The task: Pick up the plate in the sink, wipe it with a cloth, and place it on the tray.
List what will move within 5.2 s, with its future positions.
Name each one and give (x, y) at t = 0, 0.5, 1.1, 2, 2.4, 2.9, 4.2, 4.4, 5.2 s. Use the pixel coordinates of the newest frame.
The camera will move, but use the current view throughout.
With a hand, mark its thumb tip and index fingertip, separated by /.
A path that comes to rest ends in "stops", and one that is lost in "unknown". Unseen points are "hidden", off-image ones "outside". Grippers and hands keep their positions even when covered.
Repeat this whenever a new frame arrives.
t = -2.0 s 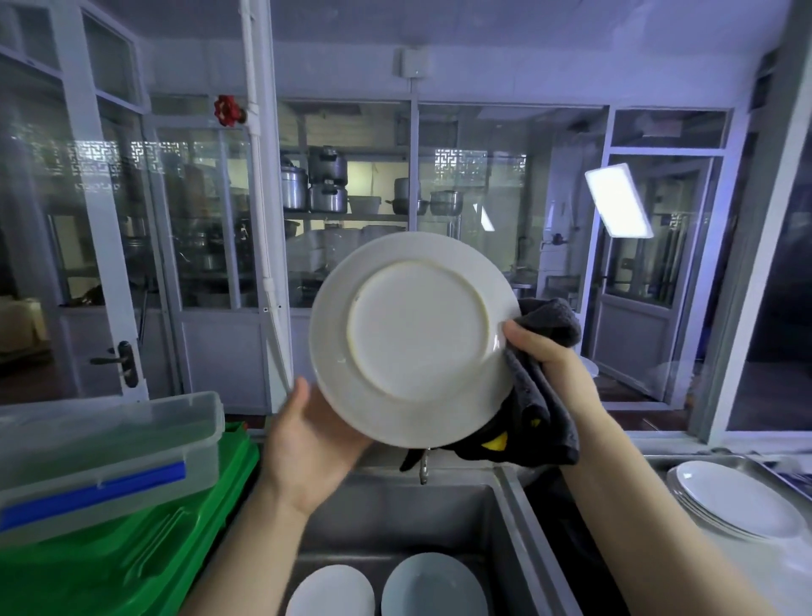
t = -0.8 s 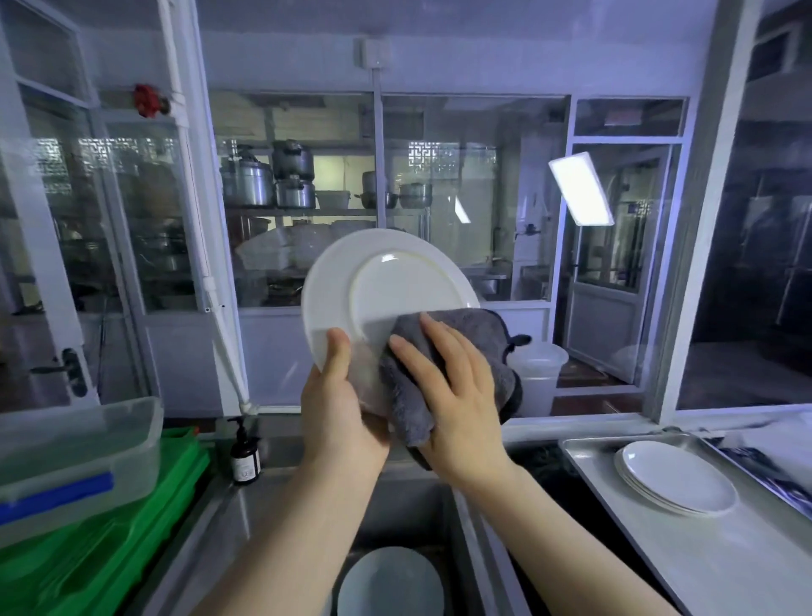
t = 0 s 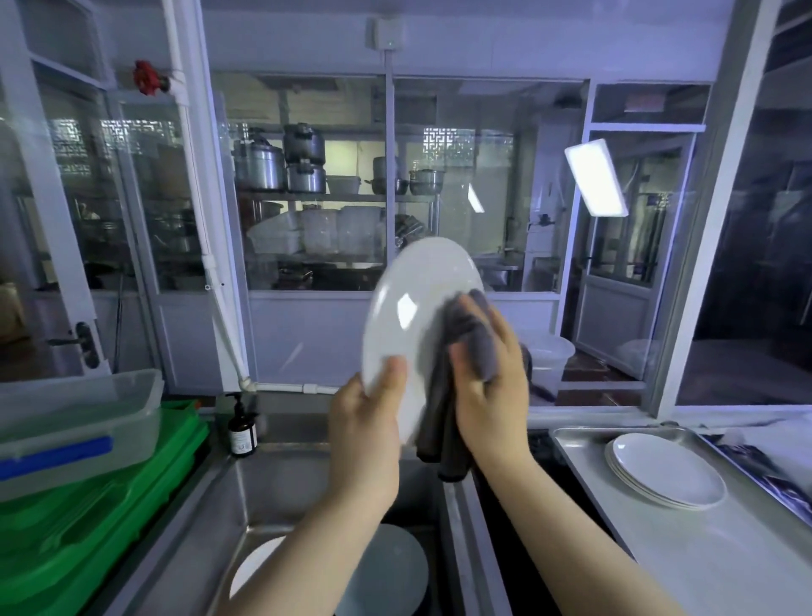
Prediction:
white plate: (422, 337) (442, 368) (435, 392) (359, 424) (342, 444) (311, 414) (328, 484) (325, 508) (355, 572)
dark gray cloth: (457, 381) (499, 442) (518, 470) (438, 441) (360, 412) (273, 429) outside outside outside
left hand: (400, 346)/(418, 367) (420, 423)/(449, 395) (380, 399)/(400, 396) (327, 493)/(343, 456) (308, 510)/(334, 466) (268, 487)/(294, 448) (282, 514)/(291, 490) (282, 536)/(290, 512) (306, 573)/(322, 560)
right hand: (447, 341)/(453, 304) (499, 359)/(463, 360) (498, 407)/(487, 408) (439, 411)/(443, 411) (340, 367)/(367, 354) (271, 448)/(241, 400) outside/(454, 610) outside outside/(425, 604)

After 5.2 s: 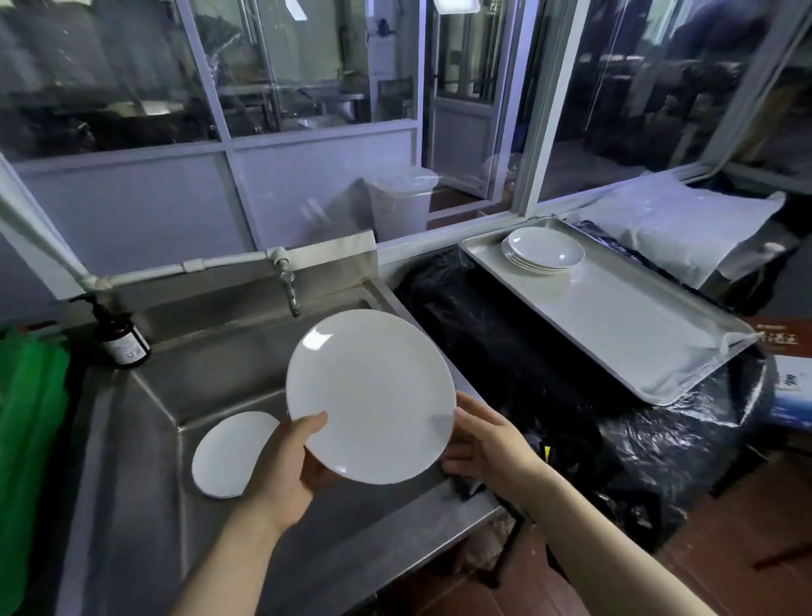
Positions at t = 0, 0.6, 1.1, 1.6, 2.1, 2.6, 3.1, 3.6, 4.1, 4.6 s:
white plate: (370, 396) (476, 337) (567, 265) (560, 243) (551, 243) stops
left hand: (330, 415)/(339, 399) (431, 353)/(436, 338) (503, 279)/(502, 268) (484, 273)/(484, 264) (468, 274)/(468, 265) (472, 277)/(472, 268) (443, 295)/(447, 282) (259, 435)/(267, 411) (142, 566)/(160, 540) (145, 587)/(157, 561)
right hand: (447, 411)/(436, 394) (524, 366)/(520, 339) (597, 293)/(596, 277) (578, 261)/(579, 256) (572, 258)/(572, 258) (570, 267)/(564, 278) (530, 287)/(520, 294) (412, 390)/(410, 395) (320, 466)/(322, 465) (288, 479)/(289, 480)

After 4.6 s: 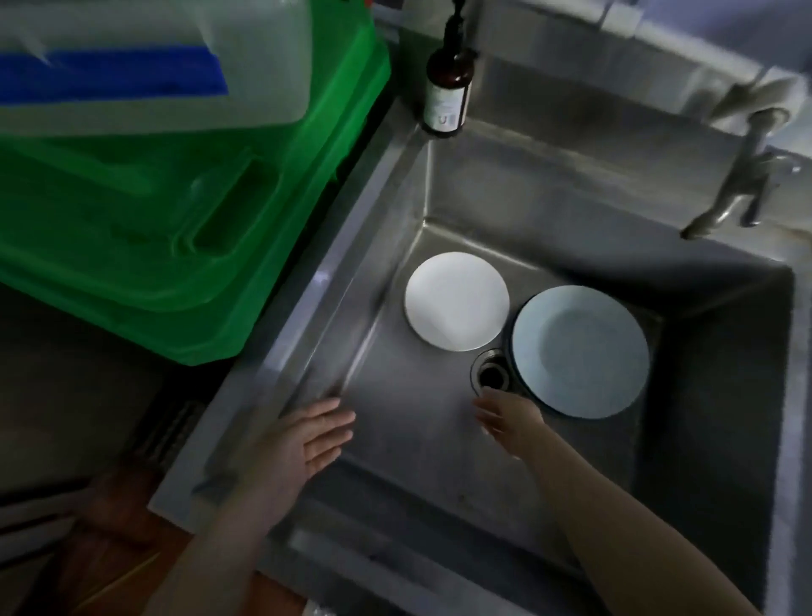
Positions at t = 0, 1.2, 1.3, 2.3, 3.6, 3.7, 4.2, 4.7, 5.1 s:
white plate: (457, 301) (458, 303) (459, 306) (391, 396) (617, 527) (631, 548) outside hidden hidden
left hand: (320, 419)/(340, 401) (335, 415)/(344, 403) (336, 415)/(345, 403) (350, 442)/(358, 408) outside/(538, 606) outside outside unknown
right hand: (480, 395)/(481, 400) (459, 344)/(469, 349) (461, 345)/(470, 350) (444, 463)/(435, 460) outside outside outside unknown

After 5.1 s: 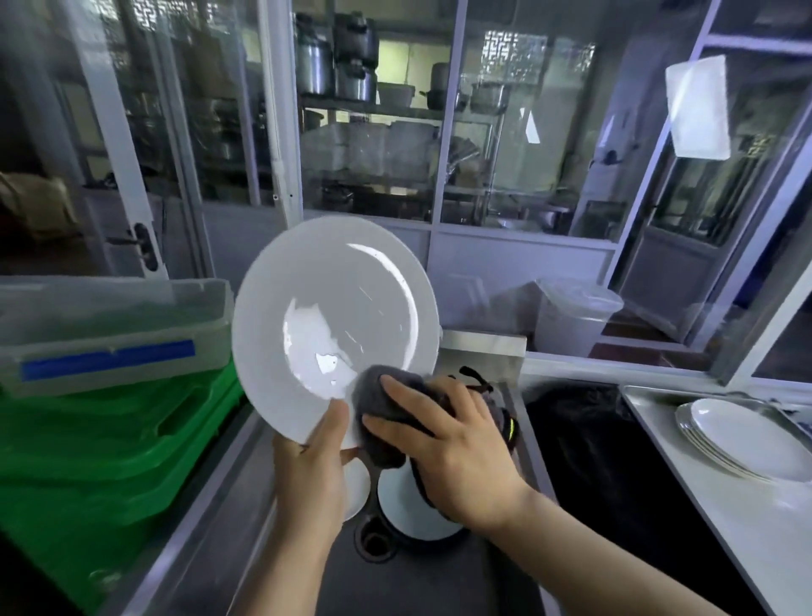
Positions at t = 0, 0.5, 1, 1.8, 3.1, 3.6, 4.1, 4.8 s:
white plate: (335, 330) (329, 356) (344, 368) (356, 395) (308, 379) (310, 379) (336, 389) (443, 350)
dark gray cloth: (412, 419) (362, 412) (351, 387) (372, 358) (338, 445) (332, 454) (342, 432) (450, 395)
left hand: (344, 403)/(337, 361) (337, 426)/(333, 381) (346, 430)/(348, 397) (354, 461)/(365, 425) (281, 413)/(306, 400) (283, 426)/(314, 410) (318, 437)/(331, 403) (380, 395)/(395, 373)
right hand: (409, 431)/(372, 412) (378, 406)/(345, 391) (363, 374)/(332, 347) (375, 342)/(363, 296) (371, 455)/(317, 450) (366, 470)/(315, 445) (366, 441)/(327, 411) (475, 315)/(440, 315)

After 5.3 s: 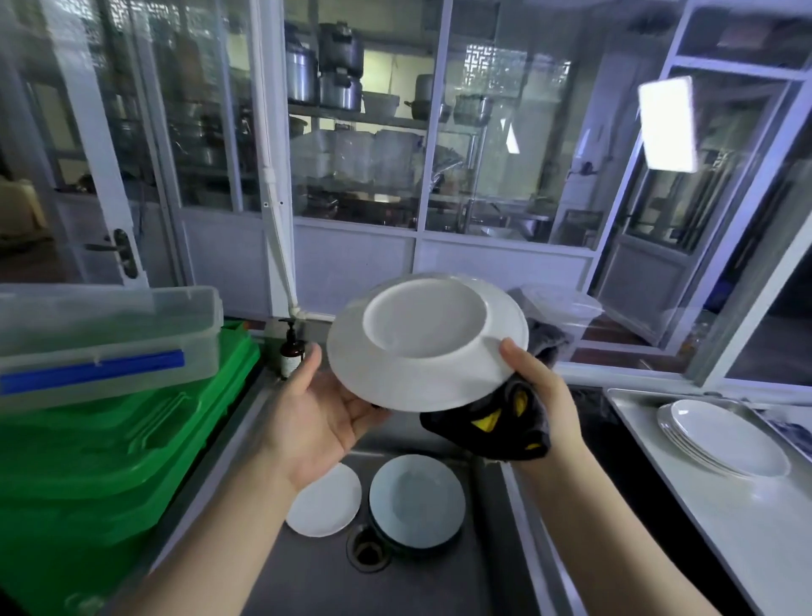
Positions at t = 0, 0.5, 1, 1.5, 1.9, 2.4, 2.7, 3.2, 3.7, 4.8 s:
white plate: (428, 342) (394, 339) (401, 363) (398, 361) (400, 388) (339, 302) (338, 309) (388, 350) (378, 349) (388, 401)
dark gray cloth: (501, 413) (481, 415) (420, 311) (453, 307) (408, 323) (429, 354) (394, 387) (405, 338) (418, 355) (511, 374)
left hand: (329, 349)/(374, 352) (370, 376)/(373, 351) (412, 388)/(411, 395) (388, 389)/(382, 399) (391, 394)/(390, 394) (327, 332)/(327, 306) (325, 334)/(334, 318) (376, 375)/(381, 346) (358, 374)/(364, 351) (304, 362)/(336, 365)
right hand: (496, 348)/(472, 338) (479, 373)/(480, 361) (431, 342)/(395, 275) (462, 316)/(438, 258) (413, 342)/(377, 304) (454, 394)/(419, 327) (409, 410)/(356, 374) (417, 354)/(379, 302) (436, 385)/(387, 330) (459, 345)/(452, 340)

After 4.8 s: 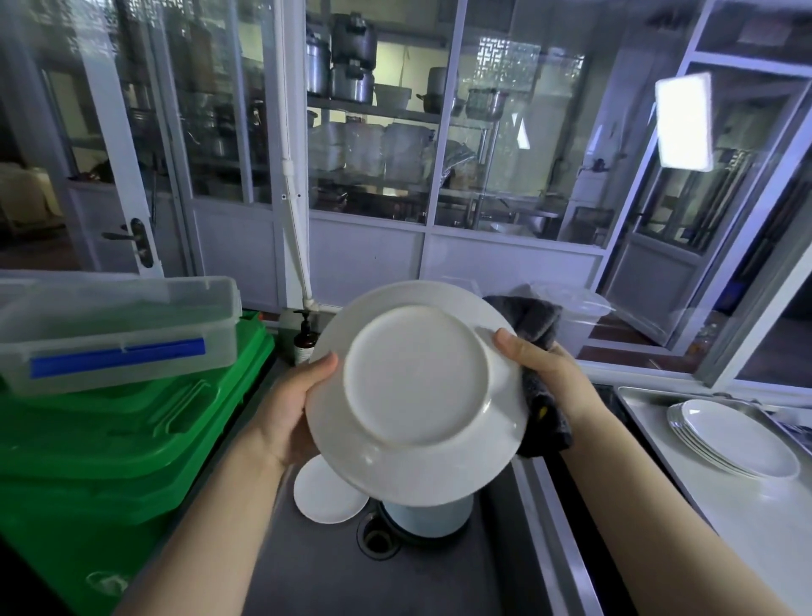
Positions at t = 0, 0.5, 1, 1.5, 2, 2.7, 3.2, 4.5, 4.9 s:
white plate: (416, 391) (377, 285) (397, 341) (444, 465) (470, 519) (530, 498) (638, 511) (759, 435) (759, 438)
dark gray cloth: (535, 368) (477, 332) (454, 409) (557, 544) outside outside outside hidden hidden
left hand: (335, 351)/(365, 355) (349, 308)/(353, 280) (368, 351)/(377, 339) (412, 465)/(414, 452) (451, 522)/(459, 506) (520, 562)/(550, 524) (517, 490)/(542, 462) (624, 454)/(625, 443) (626, 447)/(617, 436)
right hand: (487, 339)/(478, 334) (488, 364)/(473, 302) (471, 411)/(437, 389) (570, 570)/(539, 510) outside/(545, 604) (560, 489)/(529, 491) (687, 559)/(661, 518) (782, 453)/(771, 450) (792, 464)/(796, 459)

